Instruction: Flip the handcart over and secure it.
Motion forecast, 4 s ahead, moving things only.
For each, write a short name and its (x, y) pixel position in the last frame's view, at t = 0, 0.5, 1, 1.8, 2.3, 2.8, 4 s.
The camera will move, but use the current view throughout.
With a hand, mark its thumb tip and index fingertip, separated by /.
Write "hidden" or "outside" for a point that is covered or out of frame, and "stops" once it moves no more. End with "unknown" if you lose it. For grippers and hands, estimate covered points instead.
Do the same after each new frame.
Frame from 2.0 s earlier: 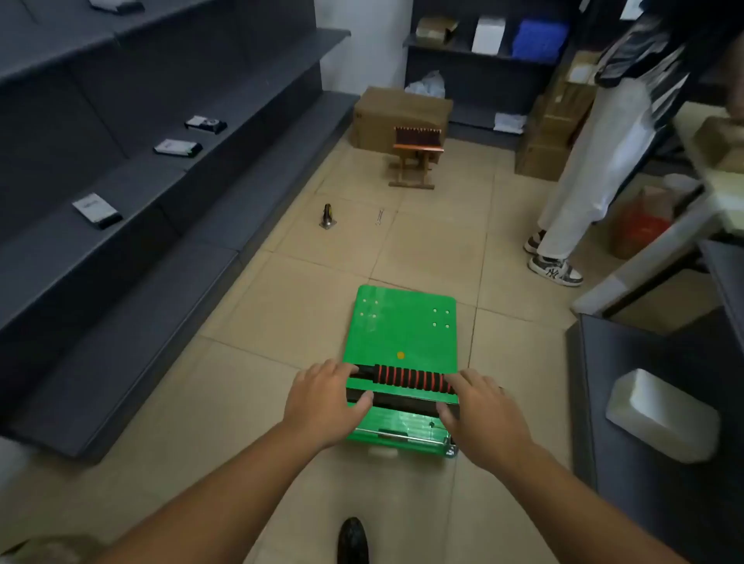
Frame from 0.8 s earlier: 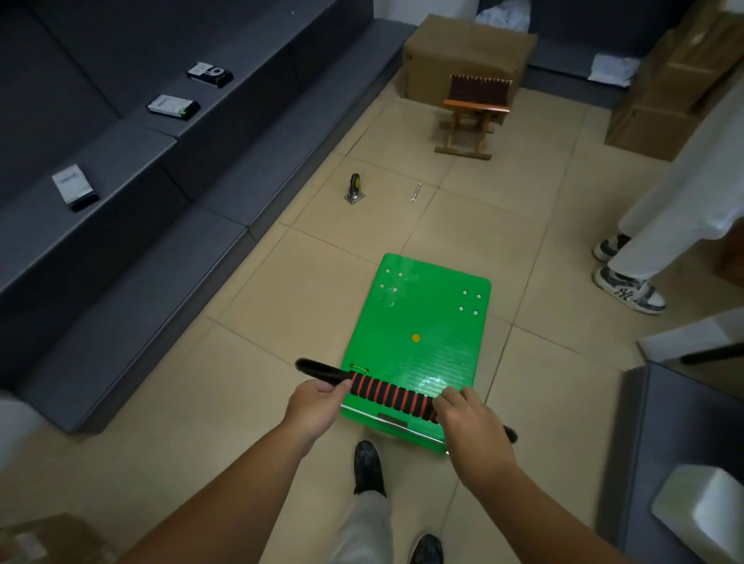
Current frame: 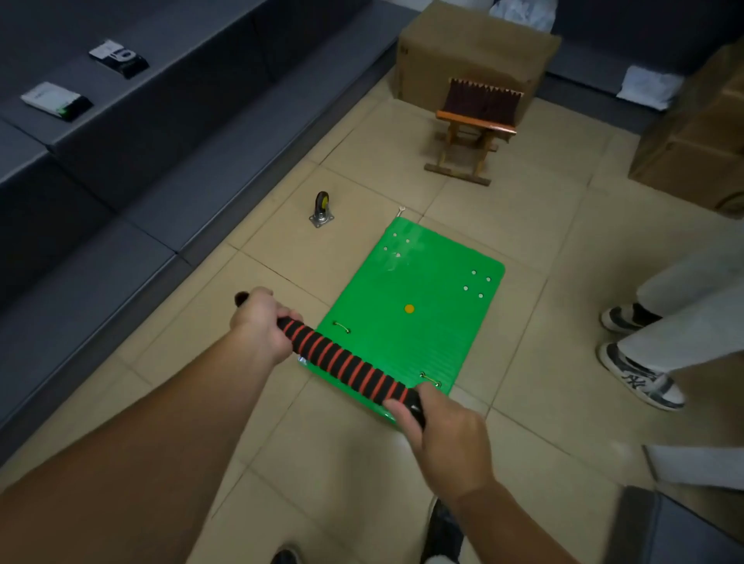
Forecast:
green handcart with black handle: (408, 310) (432, 297) (399, 390) (352, 506) (394, 418) (401, 402) (341, 268)
left hand: (276, 298)/(279, 304) (289, 277)/(289, 281) (229, 436)/(225, 458) outside unknown
right hand: (393, 396)/(418, 414) (379, 420)/(385, 433) outside outside (437, 362)/(409, 330) (451, 344)/(425, 334) (392, 215)/(373, 211)

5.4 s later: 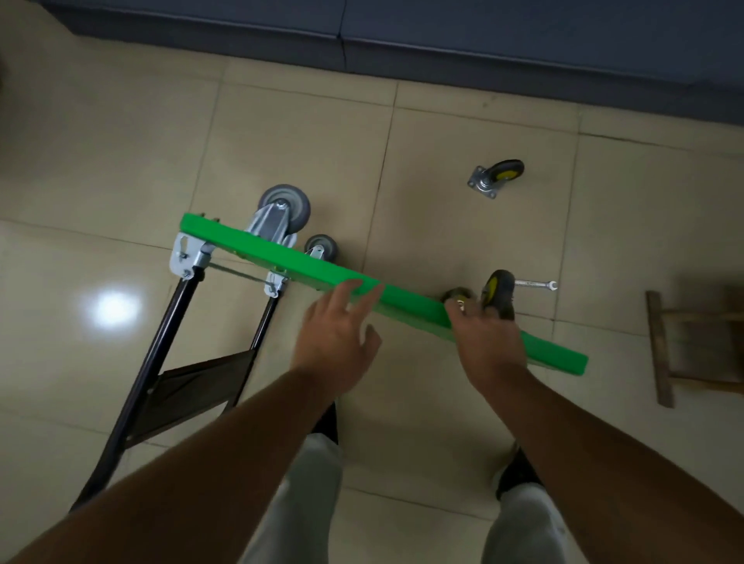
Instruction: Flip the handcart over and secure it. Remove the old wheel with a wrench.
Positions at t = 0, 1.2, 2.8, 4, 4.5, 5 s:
green handcart with black handle: (381, 300) (379, 304) (564, 315) (550, 310) (569, 312) (596, 311)
silver open-end wrench: (532, 284) (532, 284) hidden (532, 279) (581, 288) (638, 292)
left hand: (372, 331)/(377, 281) (532, 341)/(455, 334) (581, 328)/(562, 317) (571, 324)/(540, 327) (590, 328)/(574, 335) (622, 329)/(602, 340)
right hand: (475, 328)/(460, 302) (571, 331)/(557, 335) (615, 349)/(587, 338) (543, 287)/(546, 284) (601, 279)/(609, 290) (656, 295)/(663, 290)

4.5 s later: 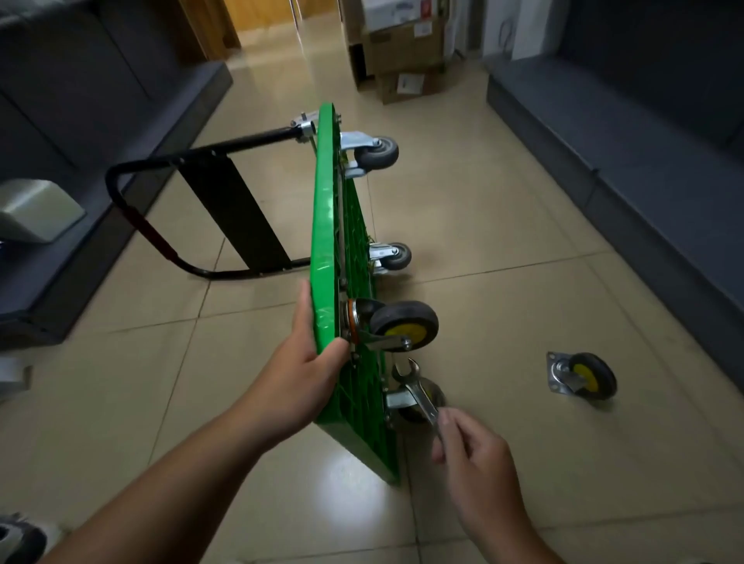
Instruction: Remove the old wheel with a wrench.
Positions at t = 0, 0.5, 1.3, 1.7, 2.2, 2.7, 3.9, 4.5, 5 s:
green handcart with black handle: (337, 250) (344, 271) (341, 269) (339, 268) (342, 266) (343, 273) (340, 264) stops
silver open-end wrench: (427, 407) (428, 425) (377, 431) (366, 418) (366, 430) (365, 446) (371, 451) (395, 448) (364, 471)
left hand: (341, 339)/(310, 263) (349, 383)/(310, 297) unknown
right hand: (445, 414)/(439, 451) (428, 441)/(436, 433) (389, 449)/(360, 401) (374, 430)/(362, 385) (363, 437)/(349, 389) (357, 467)/(355, 401) (361, 442)/(342, 408) (373, 408)/(357, 421) (359, 405)/(356, 429)

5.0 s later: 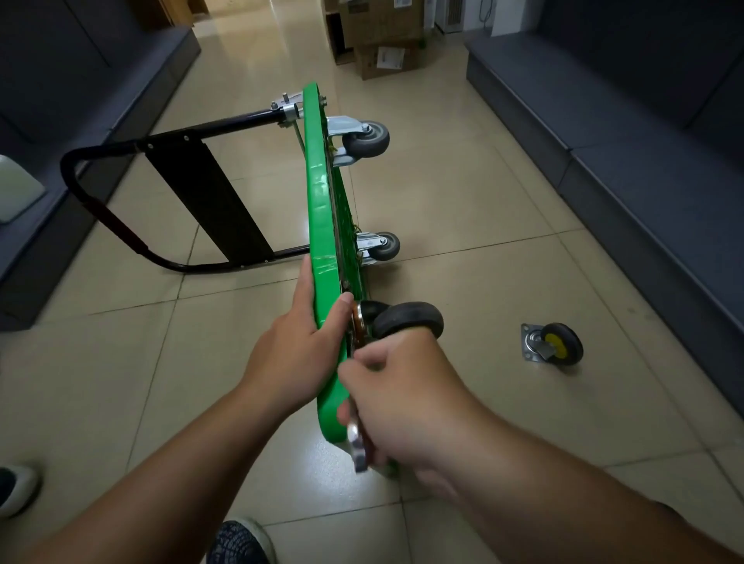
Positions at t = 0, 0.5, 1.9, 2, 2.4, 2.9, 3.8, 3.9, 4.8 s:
green handcart with black handle: (329, 230) (329, 232) (336, 239) (332, 237) (324, 235) (319, 237) (328, 235) (331, 235) (324, 271)
silver open-end wrench: (355, 424) (367, 366) (398, 412) (401, 401) (379, 369) (375, 362) (378, 423) (372, 420) (373, 470)
left hand: (350, 297)/(314, 242) (350, 298)/(315, 244) (352, 293)/(335, 244) (350, 290)/(334, 245) (331, 285)/(331, 243) (332, 283)/(330, 243) (356, 293)/(331, 239) (360, 303)/(332, 241) (310, 360)/(304, 283)
right hand: (349, 366)/(346, 389) (369, 375)/(358, 388) (396, 427)/(382, 386) (406, 409)/(379, 382) (394, 358)/(376, 365) (396, 362)/(365, 365) (369, 399)/(360, 351) (362, 410)/(356, 357) (362, 501)/(362, 417)

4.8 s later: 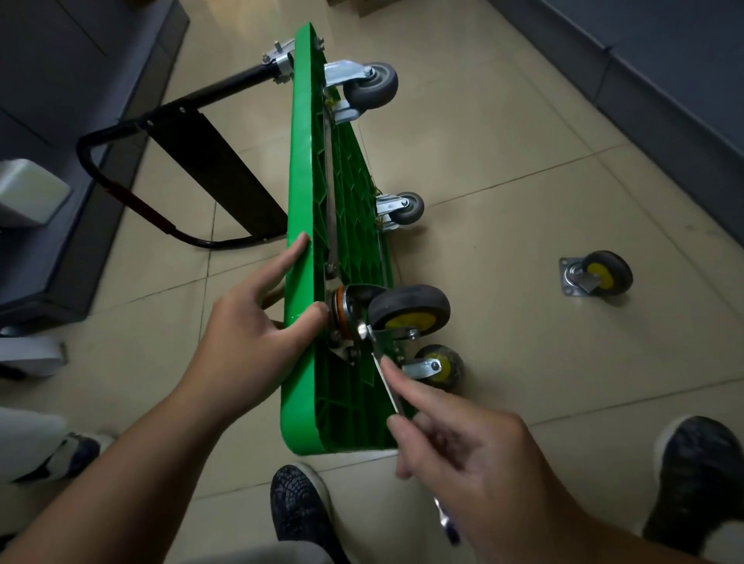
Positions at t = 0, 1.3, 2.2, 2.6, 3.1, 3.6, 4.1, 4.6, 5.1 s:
green handcart with black handle: (325, 209) (331, 225) (318, 212) (311, 215) (310, 215) (313, 217) (306, 220) (300, 218) (311, 217)
silver open-end wrench: (396, 406) (368, 382) (364, 420) (323, 346) (364, 414) (392, 414) (374, 405) (331, 345) (368, 410)
right hand: (388, 437)/(379, 354) (372, 406)/(362, 350) (342, 376)/(338, 349) (305, 323)/(318, 345) (361, 421)/(344, 355) (403, 436)/(381, 382) (341, 369)/(330, 360) (298, 335)/(305, 349) (366, 420)/(349, 361)

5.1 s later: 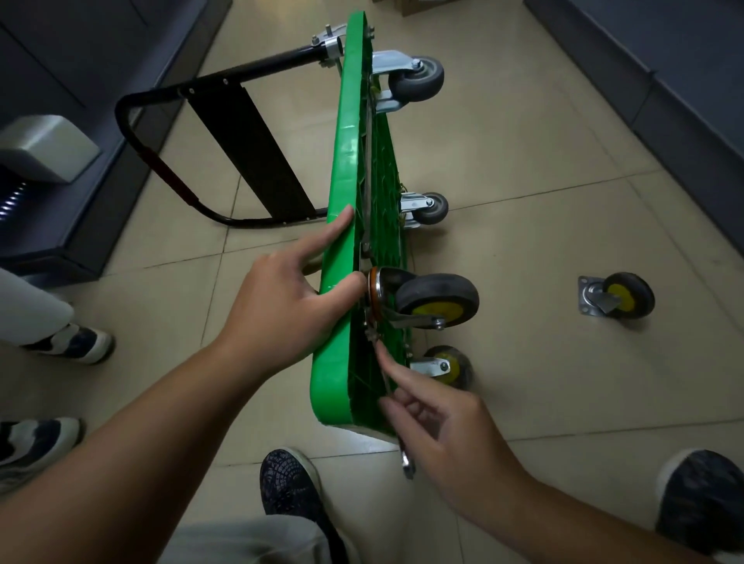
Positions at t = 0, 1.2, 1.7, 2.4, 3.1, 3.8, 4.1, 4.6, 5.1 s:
silver open-end wrench: (389, 393) (377, 385) (381, 415) (384, 409) (411, 384) (401, 345) (387, 350) (384, 400) (389, 365)
right hand: (385, 403)/(377, 341) (358, 333)/(348, 325) (364, 366)/(366, 329) (375, 408)/(372, 352) (421, 406)/(406, 354) (371, 314)/(386, 331) (362, 324)/(363, 356) (376, 402)/(373, 343) (394, 383)/(390, 332)

